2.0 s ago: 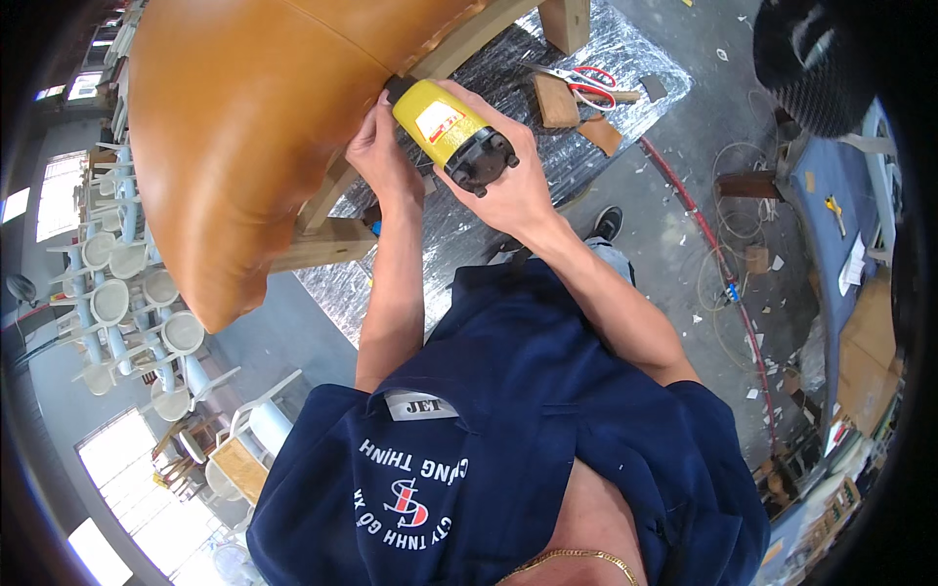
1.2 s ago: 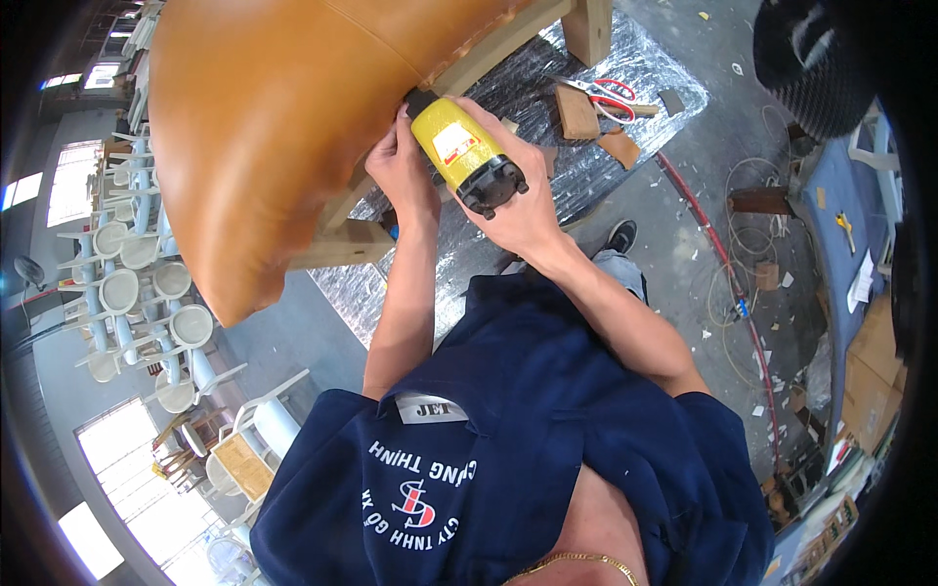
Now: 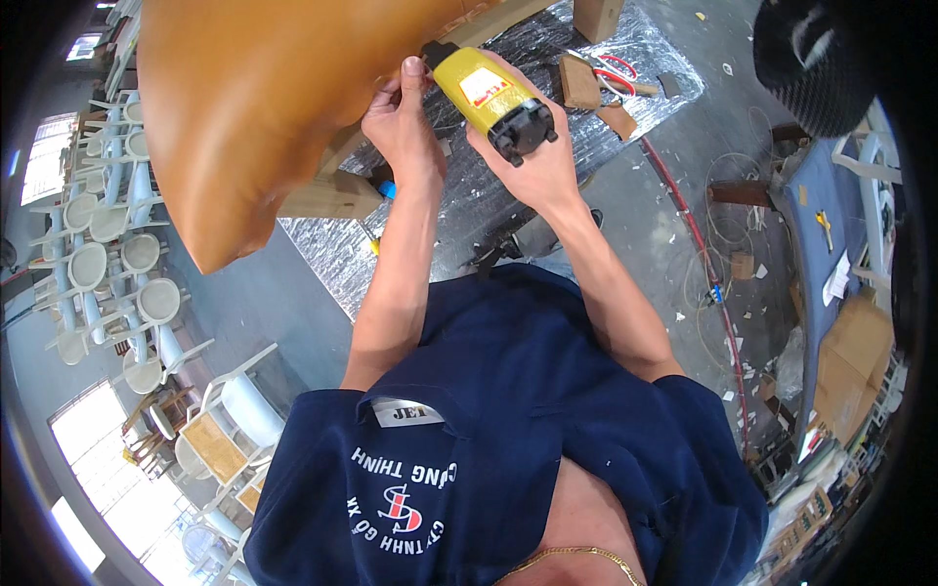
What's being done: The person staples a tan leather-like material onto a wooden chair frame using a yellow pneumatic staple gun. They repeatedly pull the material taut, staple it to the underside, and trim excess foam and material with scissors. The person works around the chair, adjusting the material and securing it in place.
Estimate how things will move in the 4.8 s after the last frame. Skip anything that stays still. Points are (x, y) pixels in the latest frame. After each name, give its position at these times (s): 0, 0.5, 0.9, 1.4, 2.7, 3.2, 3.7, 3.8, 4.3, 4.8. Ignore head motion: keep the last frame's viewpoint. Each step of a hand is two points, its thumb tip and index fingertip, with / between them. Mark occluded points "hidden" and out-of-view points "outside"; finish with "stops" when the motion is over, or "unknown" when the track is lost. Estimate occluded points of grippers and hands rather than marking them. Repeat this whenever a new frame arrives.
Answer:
yellow pneumatic staple gun: (490, 100) (487, 107) (471, 96) (461, 112) (443, 140) (429, 141) (418, 146) (417, 144) (410, 161) (401, 166)
left hand: (410, 62)/(416, 65) (406, 65)/(404, 63) (408, 68)/(404, 60) (401, 74)/(394, 58) (373, 93)/(383, 90) (365, 98)/(379, 92) (370, 103)/(380, 96) (363, 106)/(372, 96) (361, 115)/(367, 103) (366, 114)/(369, 101)
right hand: (471, 130)/(478, 56) (462, 136)/(472, 62) (448, 134)/(461, 62) (436, 143)/(450, 70) (423, 171)/(433, 96) (413, 173)/(423, 98) (398, 177)/(409, 103) (399, 176)/(408, 103) (393, 188)/(398, 111) (387, 195)/(389, 119)

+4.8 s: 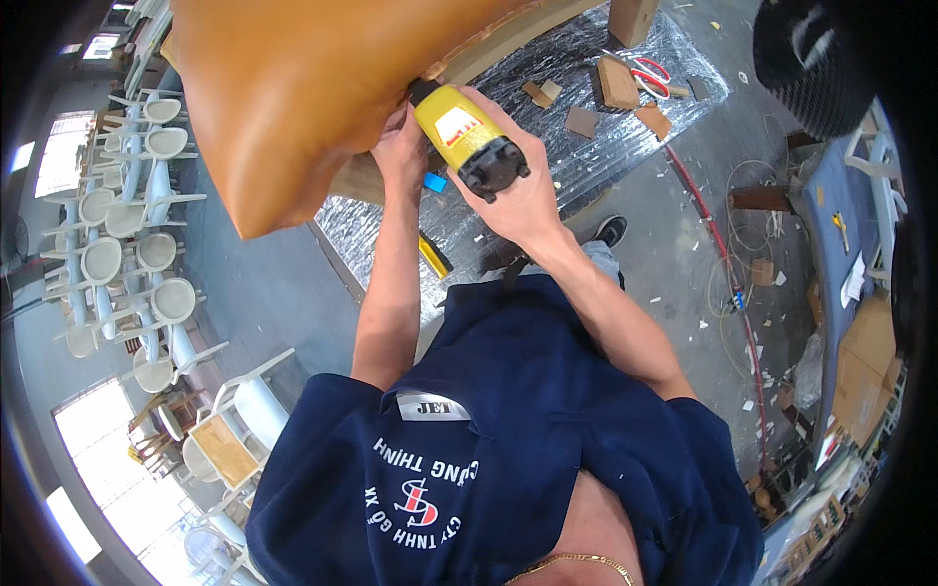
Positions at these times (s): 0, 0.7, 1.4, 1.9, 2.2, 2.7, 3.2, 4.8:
yellow pneumatic staple gun: (467, 139) (473, 163) (442, 156) (428, 168) (430, 174) (421, 183) (407, 187) (380, 230)
left hand: (419, 98)/(420, 87) (377, 115)/(386, 109) (387, 112)/(393, 107) (388, 123)/(395, 114) (367, 121)/(381, 117) (367, 126)/(385, 118) (359, 134)/(371, 122) (322, 180)/(322, 162)
right hand: (450, 169)/(458, 92) (458, 189)/(460, 116) (424, 181)/(436, 112) (414, 193)/(422, 122) (414, 201)/(423, 130) (406, 208)/(413, 138) (394, 215)/(401, 144) (369, 252)/(368, 187)

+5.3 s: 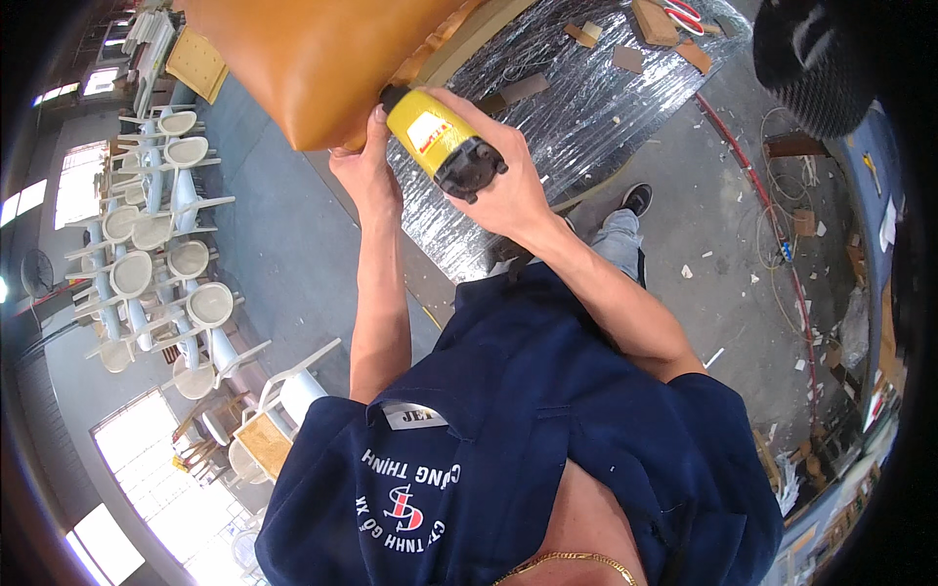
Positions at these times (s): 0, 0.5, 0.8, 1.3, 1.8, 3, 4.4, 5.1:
yellow pneumatic staple gun: (443, 144) (432, 153) (423, 167) (416, 175) (508, 169) (577, 138) stops
left hand: (380, 113)/(373, 104) (377, 116)/(373, 107) (379, 113)/(377, 108) (377, 112)/(378, 106) (328, 143)/(321, 133) (411, 3)/outside unknown
right hand: (430, 177)/(430, 97) (428, 185)/(417, 103) (423, 190)/(414, 111) (414, 198)/(398, 117) (490, 180)/(478, 127) (551, 146)/(542, 119) outside (337, 117)/(295, 67)

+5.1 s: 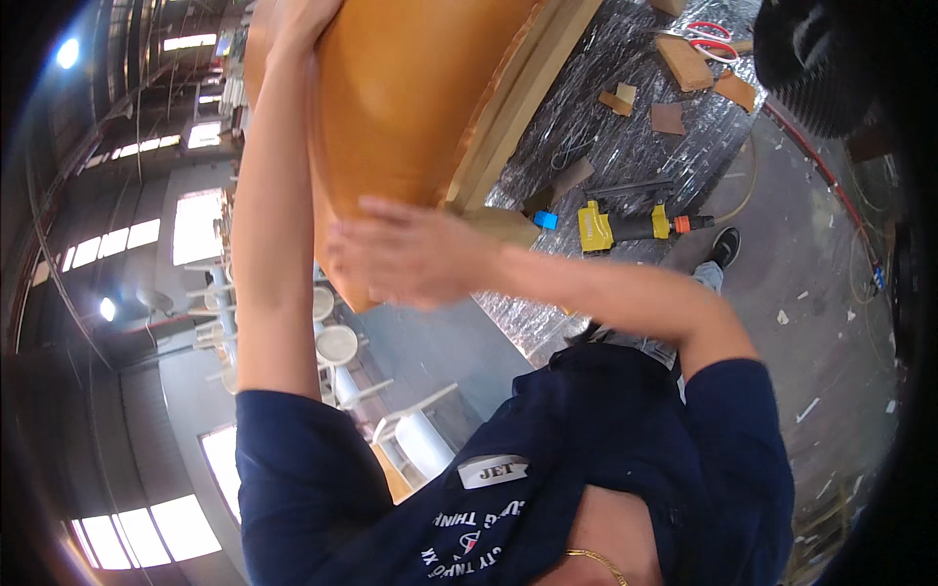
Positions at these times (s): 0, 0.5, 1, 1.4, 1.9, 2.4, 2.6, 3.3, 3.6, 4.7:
left hand: outside (419, 213)/(369, 149) outside (387, 238)/(318, 188) (433, 173)/(345, 70) (314, 37)/(308, 15) (305, 36)/(304, 14) (346, 329)/(311, 309) (381, 269)/(338, 239) (520, 281)/(523, 282)

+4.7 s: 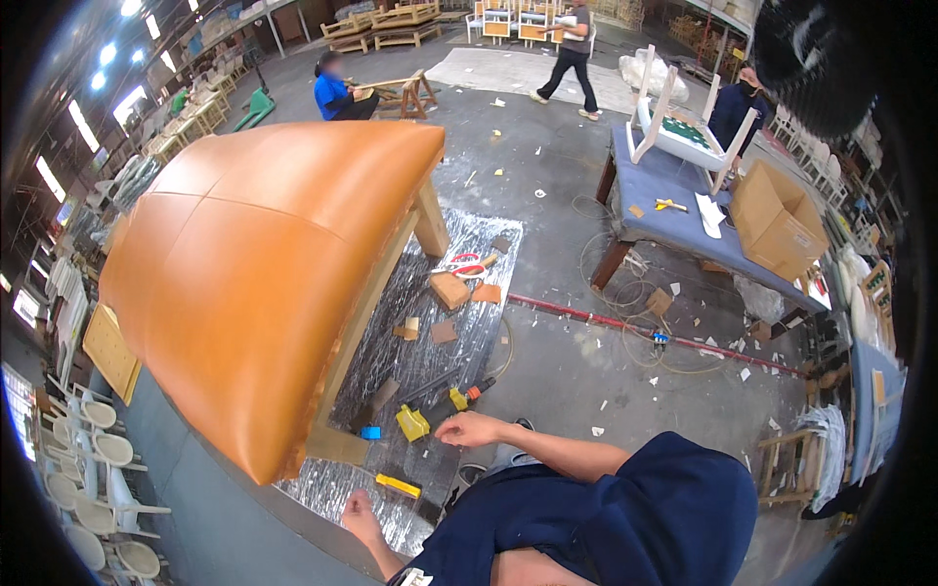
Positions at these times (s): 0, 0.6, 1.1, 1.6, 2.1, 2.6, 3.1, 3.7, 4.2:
yellow pneumatic staple gun: (431, 413) (431, 413) (435, 412) (499, 394) (626, 307) (633, 242) (617, 172) (549, 152) (490, 100)
long screwdriver with yellow and black handle: (391, 482) (395, 501) (424, 538) (455, 494) (476, 360) (475, 294) (474, 286) (534, 257) (460, 176)
scissors with red and white handles: (460, 267) (460, 267) (460, 267) (460, 267) (460, 267) (460, 267) (460, 269) (529, 244) (457, 164)
left hand: (361, 492)/(362, 495) (409, 503)/(395, 504) (441, 553)/(425, 547) (470, 519)/(455, 499) (453, 361)/(463, 368) (459, 291)/(455, 300) (462, 298)/(459, 310) (529, 276)/(526, 285) (459, 194)/(454, 197)
right hand: (444, 441)/(437, 436) (450, 435)/(445, 431) (445, 429)/(431, 405) (507, 408)/(496, 375) (618, 319)/(618, 320) (625, 236)/(620, 234) (615, 164)/(612, 164) (542, 150)/(540, 152) (493, 104)/(490, 102)

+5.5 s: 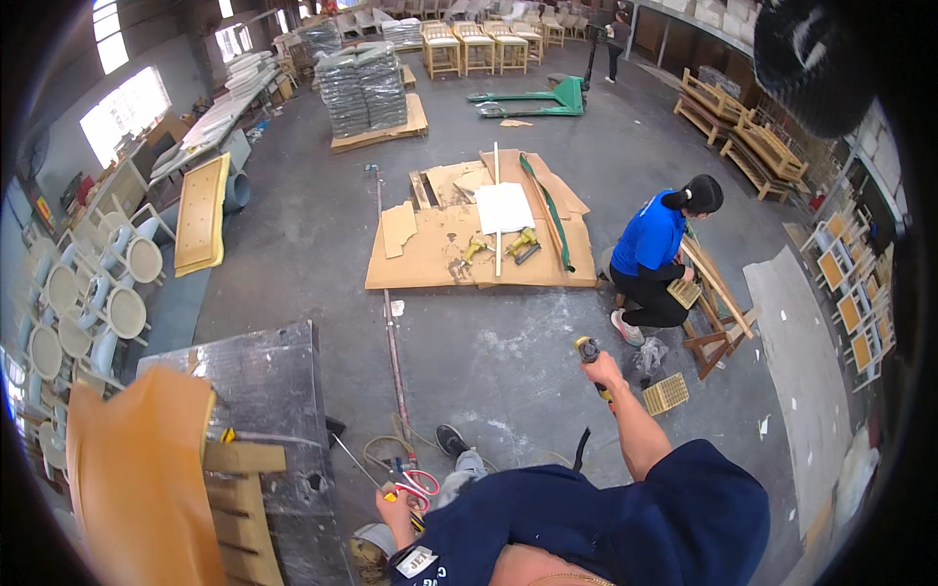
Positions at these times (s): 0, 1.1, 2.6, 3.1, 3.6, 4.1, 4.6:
yellow pneumatic staple gun: (592, 360) (409, 206) (301, 202) (217, 285) (178, 330) (175, 403) (176, 399)
long screwdriver with yellow and black handle: (393, 498) (264, 277) (227, 188) (259, 174) (254, 237) (245, 332) (278, 391)
scissors with red and white handles: (410, 483) (266, 240) (231, 172) (254, 173) (234, 242) (213, 331) (244, 383)
left hand: (401, 491)/(391, 490) (270, 269)/(264, 270) (231, 188)/(231, 186) (261, 180)/(262, 176) (251, 247)/(257, 244) (237, 339)/(244, 340) (269, 391)/(278, 395)
right hand: (581, 371)/(587, 373) (405, 209)/(409, 205) (292, 203)/(303, 204) (215, 276)/(220, 293) (179, 319)/(181, 339) (176, 395)/(170, 415) (176, 404)/(175, 416)

